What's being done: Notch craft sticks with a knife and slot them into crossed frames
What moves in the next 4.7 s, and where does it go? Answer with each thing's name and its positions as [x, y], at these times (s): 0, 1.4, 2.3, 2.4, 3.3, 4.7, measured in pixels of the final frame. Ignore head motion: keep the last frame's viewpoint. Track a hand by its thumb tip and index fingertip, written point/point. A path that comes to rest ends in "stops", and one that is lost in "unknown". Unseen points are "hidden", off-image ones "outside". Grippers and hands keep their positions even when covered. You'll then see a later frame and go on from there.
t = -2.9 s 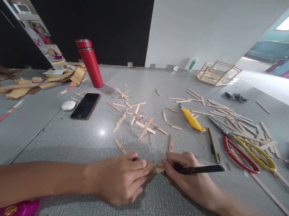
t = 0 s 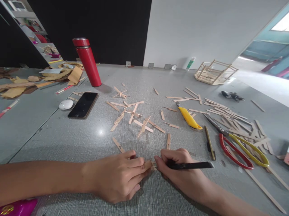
right hand: [156, 157]/[175, 168] [156, 156]/[170, 173] [155, 156]/[172, 169] stops

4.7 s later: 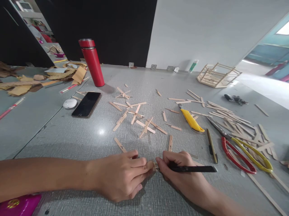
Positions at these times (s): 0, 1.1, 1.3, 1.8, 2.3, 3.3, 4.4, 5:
black pen: [190, 169] [190, 169] [191, 169] [191, 169] [190, 169] [195, 167] [196, 169] [202, 169]

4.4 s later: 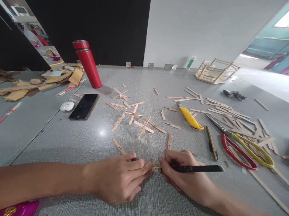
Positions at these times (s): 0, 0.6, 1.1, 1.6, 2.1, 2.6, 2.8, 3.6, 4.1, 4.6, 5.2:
black pen: [194, 169] [200, 168] [190, 179] [166, 131] stops
yellow utility knife: [190, 118] [190, 118] [190, 118] [193, 119] [236, 146] [213, 153] [212, 151] [204, 159] [200, 169] [195, 149] [180, 137]
pen-marked craft stick: [156, 170] [156, 170] [149, 175] [146, 162] [145, 162] [145, 160] [145, 157] [145, 151] [146, 155] stops
wooden craft stick: [156, 166] [157, 165] [154, 166] [151, 160] [150, 159] [149, 159] [148, 157] [154, 153] stops
notched craft stick: [120, 148] [120, 148] [120, 148] [114, 144] [123, 145] [123, 142] stops
left hand: [140, 186]/[150, 172] [141, 185]/[151, 171] [143, 174]/[143, 177] [130, 161]/[144, 160] [140, 196]/[151, 166] [148, 207]/[152, 167] [147, 197]/[153, 164] [144, 191]/[157, 164] [144, 190]/[156, 166] [143, 188]/[156, 168] [140, 185]/[157, 169]
right hand: [157, 161]/[172, 176] [160, 155]/[171, 170] [169, 151]/[162, 149] [200, 111]/[182, 111] [197, 123]/[188, 117] [174, 135]/[170, 143] [175, 134]/[166, 139] [155, 147]/[161, 161] [159, 149]/[159, 151] [170, 137]/[167, 137] [172, 133]/[169, 137]

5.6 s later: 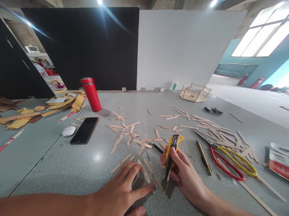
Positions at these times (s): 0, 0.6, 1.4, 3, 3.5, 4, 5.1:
yellow utility knife: [171, 157] [184, 161] [188, 184] [181, 179] [184, 176] hidden hidden
left hand: [140, 209]/[156, 188] [140, 210]/[156, 187] outside/[155, 181] [142, 209]/[153, 180] stops
right hand: [169, 146]/[164, 157] [165, 152]/[168, 160] [150, 170]/[153, 176] [146, 165]/[157, 178] [148, 167]/[158, 179] unknown

